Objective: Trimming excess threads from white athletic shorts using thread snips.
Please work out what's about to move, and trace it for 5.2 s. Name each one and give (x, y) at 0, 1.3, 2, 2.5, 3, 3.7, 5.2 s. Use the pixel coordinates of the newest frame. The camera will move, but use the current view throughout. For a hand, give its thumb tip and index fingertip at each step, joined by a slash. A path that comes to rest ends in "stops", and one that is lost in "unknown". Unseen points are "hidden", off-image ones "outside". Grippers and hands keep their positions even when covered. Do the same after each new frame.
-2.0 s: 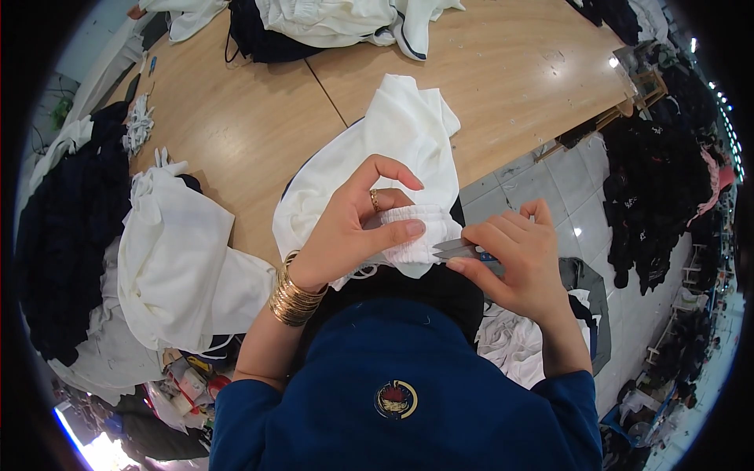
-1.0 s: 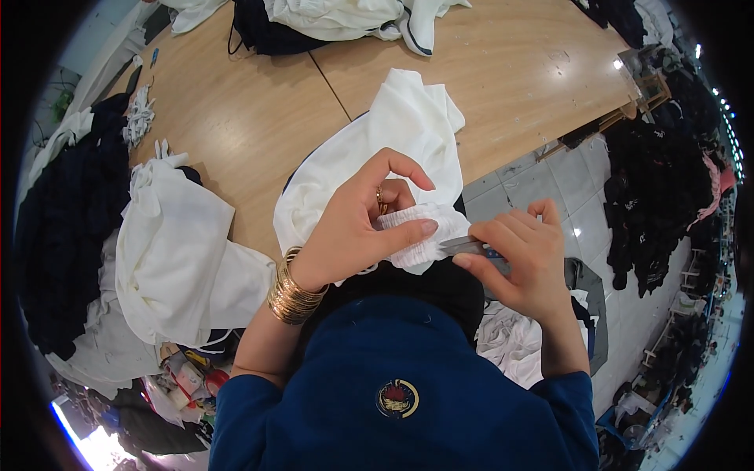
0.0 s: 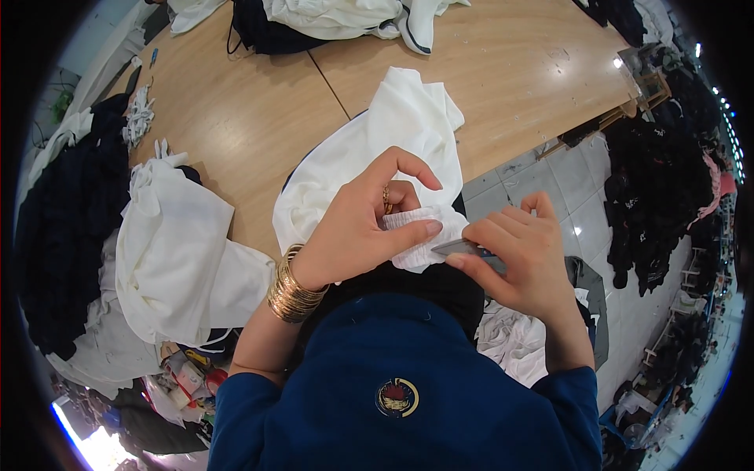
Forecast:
white athletic shorts with navy stripes: (386, 162) (339, 173) (347, 178) (348, 175) (351, 174) (359, 171) (364, 169)
blue-handled thread snips: (463, 247) (444, 196) (452, 215) (482, 224) (476, 264) (451, 209) (461, 212)
left hand: (433, 228)/(425, 185) (270, 198)/(259, 182) (304, 193)/(285, 169) (355, 203)/(382, 186) (368, 201)/(377, 173) (379, 209)/(376, 176) (383, 212)/(382, 180)
right hand: (454, 256)/(480, 247) (430, 175)/(419, 152) (428, 206)/(421, 175) (451, 202)/(442, 171) (452, 247)/(446, 211) (437, 225)/(454, 193) (436, 223)/(454, 205)

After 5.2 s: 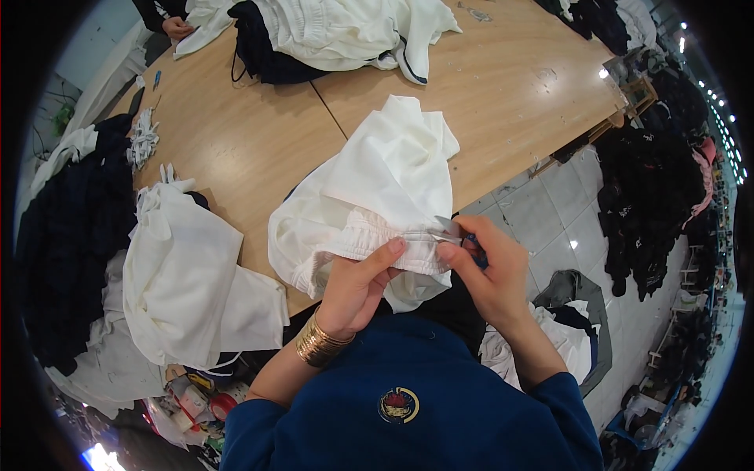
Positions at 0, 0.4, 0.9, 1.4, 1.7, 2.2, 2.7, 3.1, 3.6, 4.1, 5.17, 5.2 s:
blue-handled thread snips: (463, 237) (454, 243) (454, 244) (480, 240) (492, 233) (473, 239) (468, 251) (457, 256) stops
left hand: (392, 240)/(389, 210) (391, 239)/(388, 207) (393, 242)/(389, 209) (391, 239)/(387, 208) (400, 243)/(395, 211) (396, 237)/(392, 210) (404, 253)/(395, 209) (399, 256)/(395, 213) (409, 262)/(397, 217) stops
right hand: (442, 248)/(456, 231) (442, 251)/(456, 236) (441, 252)/(454, 237) (450, 248)/(460, 226) (457, 225)/(462, 217) (448, 254)/(468, 226) (450, 261)/(466, 233) (445, 268)/(461, 249) stops

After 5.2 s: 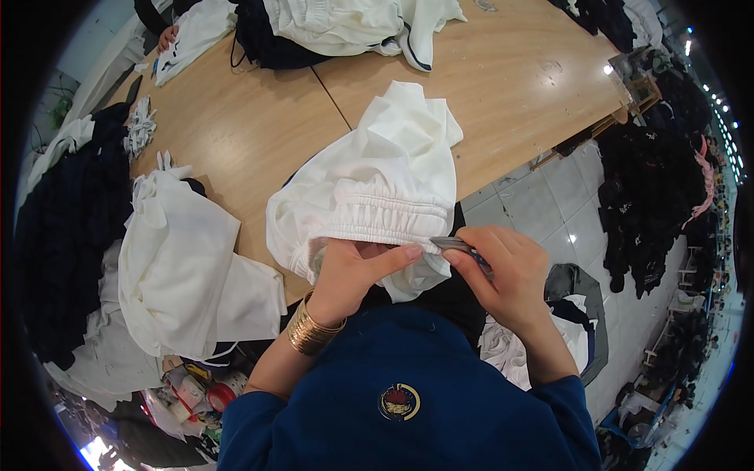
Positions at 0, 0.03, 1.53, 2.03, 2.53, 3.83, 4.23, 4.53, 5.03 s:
white athletic shorts with navy stripes: (371, 186) (371, 186) (364, 190) (370, 191) (387, 204) (394, 44) (342, 22) (334, 149) (331, 154)
blue-handled thread snips: (459, 245) (459, 246) (454, 281) (453, 209) (474, 186) hidden (520, 133) (385, 236) (482, 115)
left hand: (416, 253)/(403, 205) (416, 253)/(402, 204) (405, 254)/(394, 207) (316, 199)/(322, 175) (364, 146)/(363, 104) outside (166, 71)/(175, 48) (256, 197)/(255, 164) (309, 234)/(285, 201)
right hand: (447, 256)/(464, 239) (448, 256)/(465, 240) (436, 261)/(420, 241) (441, 216)/(448, 198) (440, 185)/(453, 178) unknown

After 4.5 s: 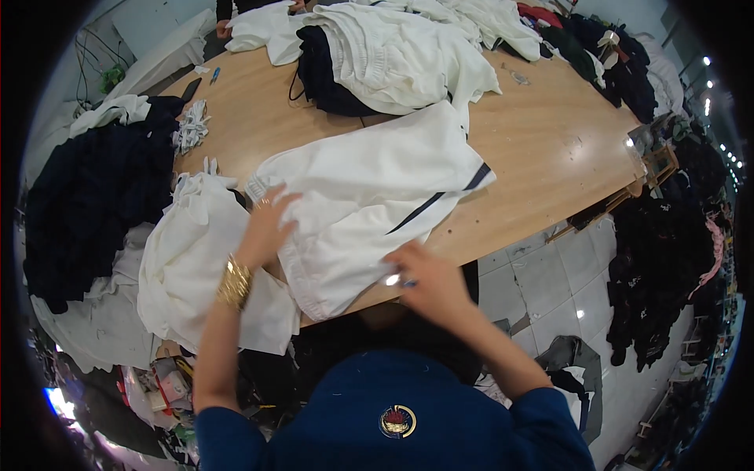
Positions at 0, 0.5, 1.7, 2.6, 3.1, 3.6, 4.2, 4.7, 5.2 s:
white athletic shorts with navy stripes: (368, 198) (365, 201) (376, 218) (363, 216) (353, 217) (368, 220) (386, 213) (370, 218) (367, 218)
blue-handled thread snips: (402, 280) (502, 185) (529, 213) (419, 261) (423, 257) (526, 207) (540, 185) (380, 228) (381, 232)
left hand: (291, 225)/(295, 195) (331, 269)/(315, 235) (344, 267)/(347, 258) (380, 287)/(380, 259) (317, 272)/(320, 259) (293, 256)/(294, 242) (339, 243)/(338, 230) (359, 243)/(359, 226) (361, 246)/(360, 225)
right hand: (401, 277)/(395, 259) (486, 179)/(498, 174) (519, 209)/(526, 206) (423, 265)/(406, 246) (427, 257)/(413, 239) (513, 209)/(522, 204) (518, 186)/(522, 180) (381, 238)/(383, 217) (386, 239)/(387, 228)

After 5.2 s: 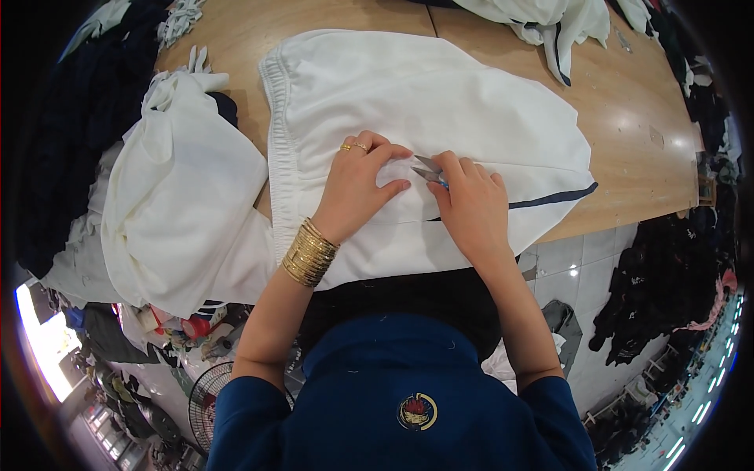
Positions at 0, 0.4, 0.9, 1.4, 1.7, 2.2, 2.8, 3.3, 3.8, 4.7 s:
white athletic shorts with navy stripes: (418, 147) (415, 145) (418, 144) (418, 145) (419, 144) (414, 144) (408, 153) (417, 148) (531, 7) (411, 153)
blue-handled thread snips: (434, 172) (433, 173) (442, 168) (446, 173) (437, 177) (435, 174) (539, 144) (600, 151) hidden (621, 192)
left hand: (401, 183)/(406, 154) (403, 183)/(406, 156) (404, 181)/(407, 157) (405, 161)/(401, 155) (407, 157)/(401, 157) (408, 158)/(403, 157) (475, 308)/(463, 303) (298, 122)/(276, 109) unknown
right hand: (438, 183)/(444, 169) (438, 182)/(443, 168) (435, 178)/(448, 162) (441, 177)/(450, 168) (436, 181)/(445, 173) (435, 180)/(442, 172) (527, 142)/(540, 131) (583, 146)/(581, 145) unknown

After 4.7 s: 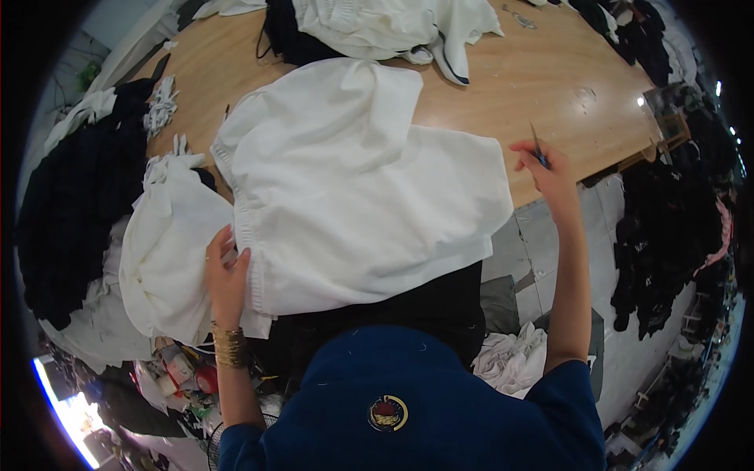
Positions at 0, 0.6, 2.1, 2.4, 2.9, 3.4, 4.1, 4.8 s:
white athletic shorts with navy stripes: (353, 191) (327, 188) (340, 168) (355, 221) (359, 214) (355, 220) (344, 223) (352, 229)
blue-handled thread snips: (538, 150) (440, 99) (586, 127) (510, 237) (436, 269) (506, 195) (518, 208) (530, 211)
left hand: (245, 253)/(225, 228) (251, 230)/(245, 215) (181, 165)/(182, 141) (225, 228)/(217, 197) (401, 241)/(406, 215) (366, 221)/(377, 213) (376, 263)/(378, 217) (306, 245)/(304, 240)
right hand: (522, 151)/(515, 148) (420, 75)/(432, 84) (552, 121)/(552, 123) (491, 248)/(494, 241) (421, 267)/(409, 242) (489, 188)/(493, 186) (505, 192)/(504, 200) (516, 197)/(517, 197)

